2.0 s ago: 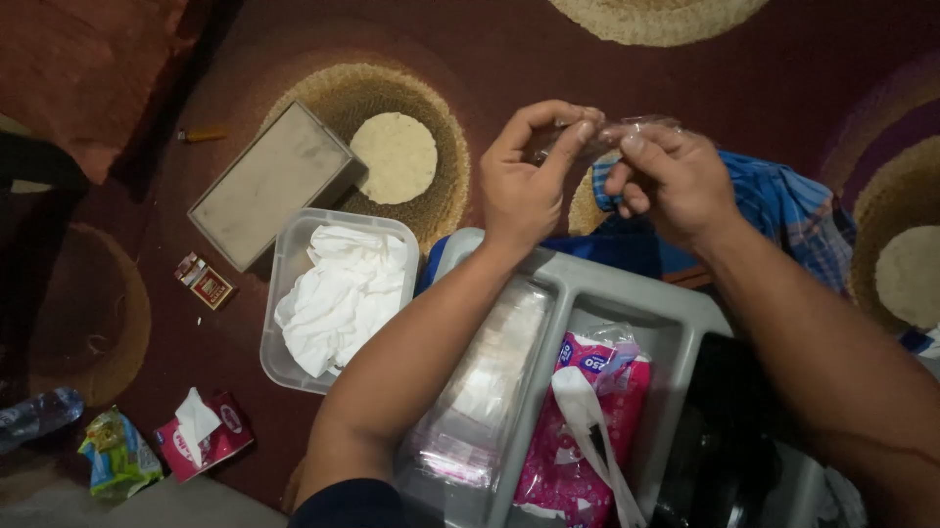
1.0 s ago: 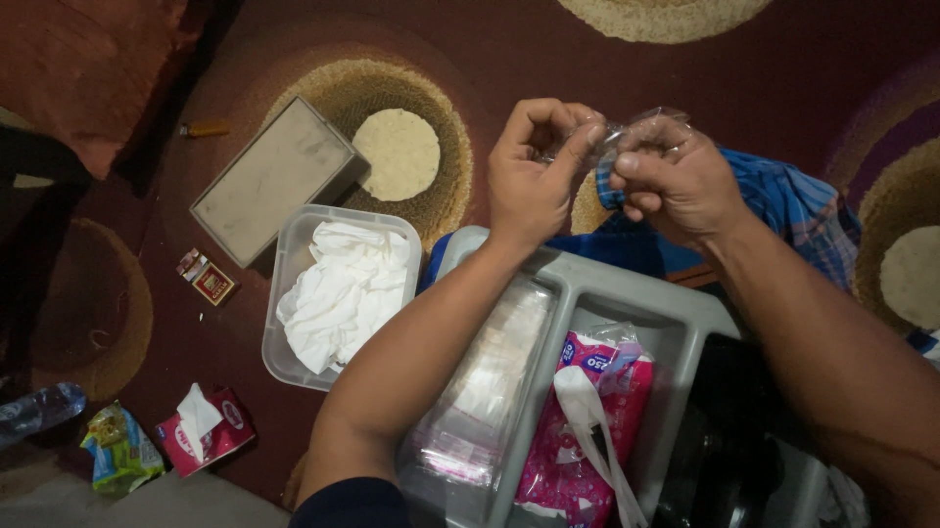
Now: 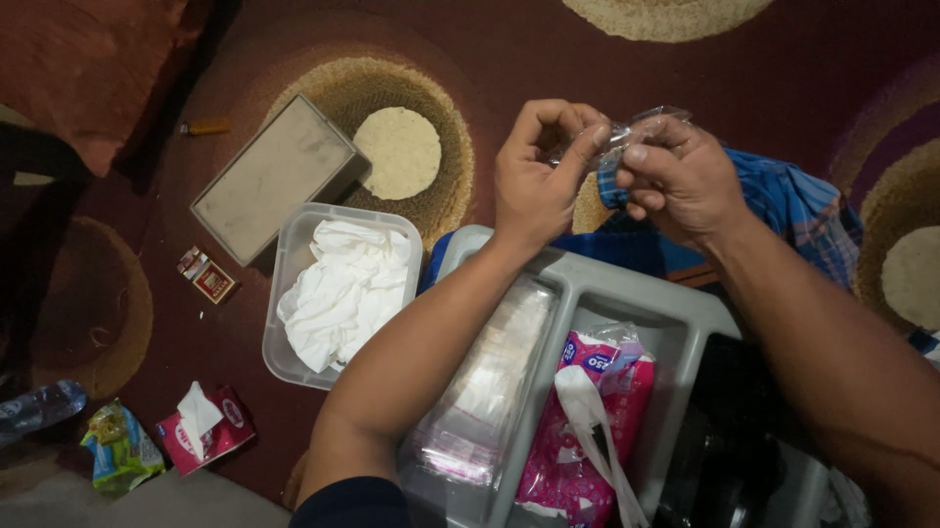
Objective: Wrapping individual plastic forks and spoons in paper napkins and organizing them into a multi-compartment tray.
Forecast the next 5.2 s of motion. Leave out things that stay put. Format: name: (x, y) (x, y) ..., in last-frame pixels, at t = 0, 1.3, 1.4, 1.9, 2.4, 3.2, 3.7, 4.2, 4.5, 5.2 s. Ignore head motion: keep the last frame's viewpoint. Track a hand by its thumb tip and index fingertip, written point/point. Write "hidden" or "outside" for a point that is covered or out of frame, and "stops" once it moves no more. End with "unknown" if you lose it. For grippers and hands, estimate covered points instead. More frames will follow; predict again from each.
clear plastic sleeve: (620, 133) (620, 136) (620, 136) (621, 135) (624, 132) (623, 134) (654, 141) (663, 162) (657, 163) (652, 166)
left hand: (601, 139)/(584, 131) (602, 139)/(588, 131) (600, 139)/(585, 131) (602, 139)/(586, 132) (598, 134)/(583, 125) (592, 133)/(577, 124) (590, 151)/(579, 130) (587, 165)/(560, 126) stops
right hand: (631, 148)/(630, 147) (636, 154)/(632, 145) (635, 154)/(630, 147) (633, 151)/(630, 146) (642, 147)/(633, 129) (640, 151)/(633, 144) (678, 157)/(658, 156) (690, 174)/(671, 195) (684, 178)/(666, 199) (681, 180)/(660, 202)

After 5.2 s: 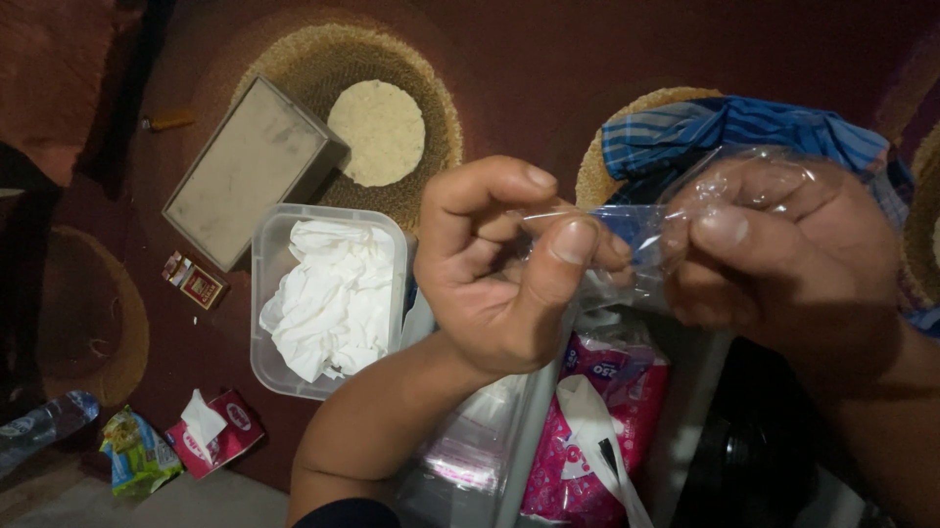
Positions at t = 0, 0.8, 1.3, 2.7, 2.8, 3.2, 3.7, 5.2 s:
clear plastic sleeve: (676, 217) (681, 203) (680, 205) (677, 192) (676, 192) (674, 188) (675, 186) (683, 177)
left hand: (572, 226)/(536, 181) (627, 249)/(584, 163) (640, 248)/(592, 156) (630, 234)/(587, 137) (630, 231)/(588, 139) (632, 232)/(587, 140) (636, 226)/(584, 142) (620, 201)/(586, 142)
right hand: (718, 223)/(687, 252) (697, 213)/(686, 227) (697, 219)/(692, 230) (686, 207)/(674, 214) (684, 207)/(667, 209) (688, 204)/(673, 202) (690, 196)/(666, 208) (686, 209)/(673, 200)

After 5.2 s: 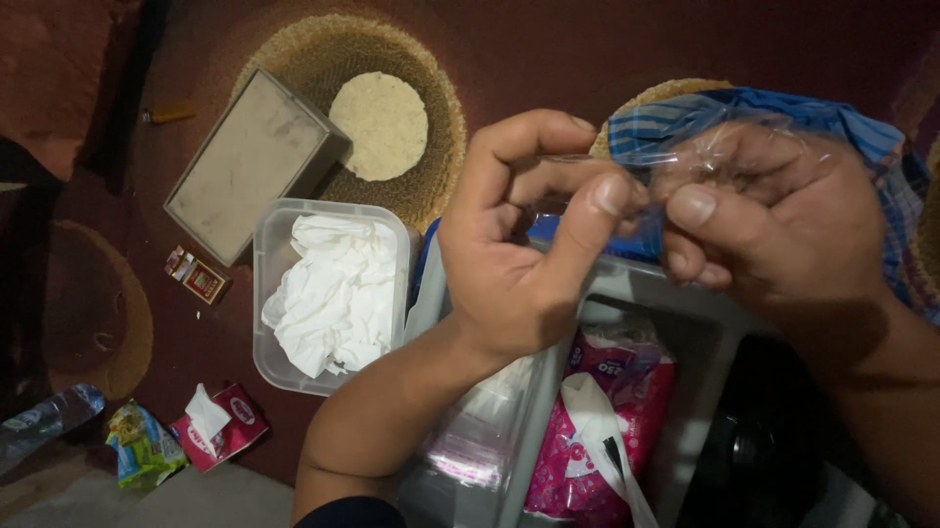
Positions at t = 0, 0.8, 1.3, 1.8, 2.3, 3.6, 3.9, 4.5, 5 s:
left hand: (615, 193)/(580, 134) (623, 206)/(591, 139) (625, 204)/(594, 137) (618, 200)/(587, 134) (620, 205)/(589, 138) (614, 202)/(574, 136) (616, 207)/(578, 137) (630, 211)/(596, 145) (627, 206)/(594, 137)
right hand: (684, 202)/(671, 192) (682, 206)/(668, 208) (677, 209)/(673, 216) (683, 220)/(667, 206) (681, 223)/(675, 203) (677, 225)/(672, 201) (683, 218)/(674, 205) (675, 220)/(676, 216) (706, 215)/(681, 219)

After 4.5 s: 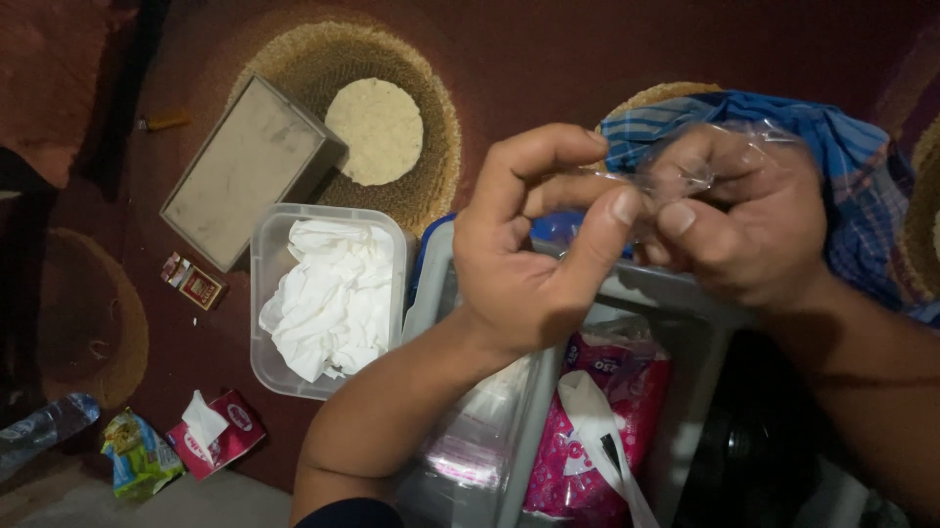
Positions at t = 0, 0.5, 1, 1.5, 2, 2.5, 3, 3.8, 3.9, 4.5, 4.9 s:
clear plastic sleeve: (679, 176) (682, 178) (683, 175) (678, 172) (676, 160) (672, 140) (695, 93) (693, 79) (692, 77) (691, 85) (686, 89)
left hand: (622, 209)/(588, 145) (619, 205)/(586, 137) (621, 205)/(584, 137) (609, 200)/(571, 134) (608, 192)/(572, 128) (577, 170)/(550, 112) (552, 136)/(544, 107) (574, 136)/(548, 98) (575, 138)/(550, 99) (571, 140)/(543, 90) (599, 160)/(569, 89)
right hand: (667, 218)/(668, 215) (696, 213)/(672, 217) (661, 221)/(672, 219) (661, 220)/(660, 205) (655, 209)/(648, 194) (682, 194)/(667, 177) (703, 130)/(683, 101) (724, 95)/(690, 80) (723, 94)/(694, 74) (727, 103)/(691, 85) (745, 83)/(680, 89)

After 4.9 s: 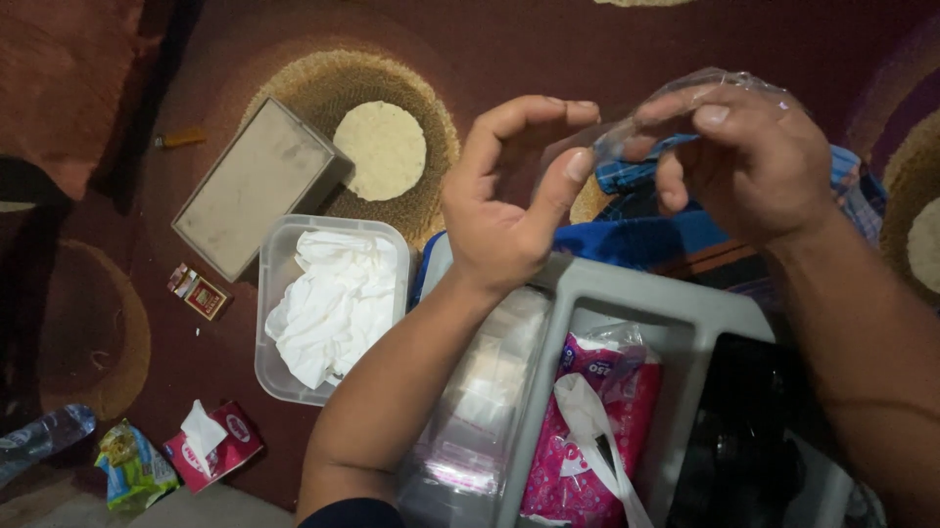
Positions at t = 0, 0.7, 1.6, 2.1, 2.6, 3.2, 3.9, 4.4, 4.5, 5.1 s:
clear plastic sleeve: (658, 111) (630, 130) (616, 136) (635, 143) (631, 147) (622, 151) (628, 160) (627, 159) (628, 158) (619, 158)
left hand: (586, 169)/(560, 108) (582, 155)/(559, 114) (579, 156)/(538, 116) (602, 167)/(565, 125) (582, 160)/(573, 138) (591, 147)/(566, 134) (601, 153)/(576, 141) (592, 154)/(567, 143) (593, 152)/(566, 136) (584, 142)/(562, 125)
right hand: (709, 108)/(654, 113) (708, 136)/(643, 141) (706, 146)/(623, 138) (633, 205)/(619, 166) (641, 164)/(626, 181) (645, 167)/(611, 172) (654, 180)/(628, 196) (645, 180)/(617, 182) (648, 177)/(612, 179) (651, 185)/(605, 167)

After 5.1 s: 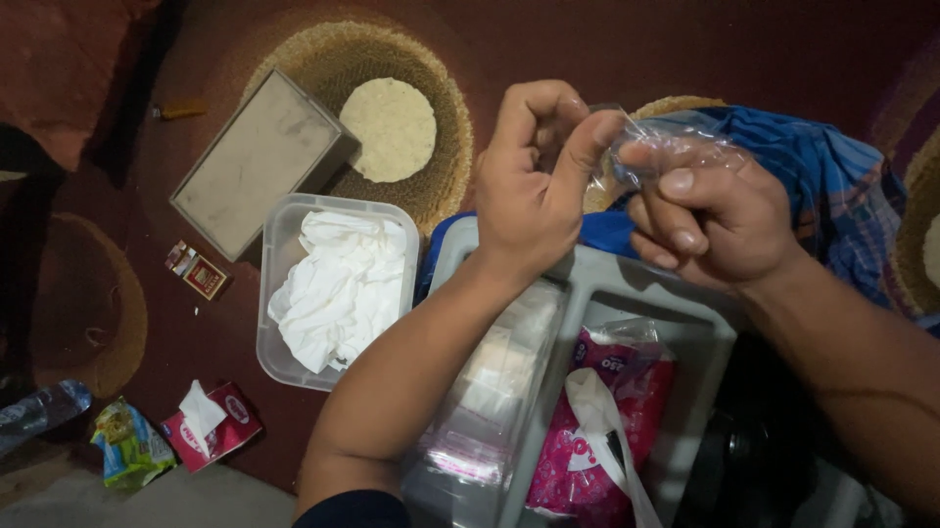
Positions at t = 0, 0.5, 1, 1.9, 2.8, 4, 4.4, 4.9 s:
clear plastic sleeve: (643, 147) (639, 151) (631, 59) (691, 43) (636, 112) (627, 83) (639, 107) (644, 84)
left hand: (608, 129)/(584, 110) (593, 122)/(572, 106) (498, 96)/(506, 82) (562, 104)/(536, 73) (561, 100)/(561, 92) (530, 84)/(524, 72) (558, 96)/(551, 92) (555, 90)/(542, 84)
right hand: (674, 177)/(627, 156) (695, 194)/(647, 177) (824, 31)/(842, 30) (716, 134)/(752, 82) (669, 196)/(710, 155) (801, 27)/(838, 33) (738, 71)/(787, 18) (794, 16)/(796, 25)

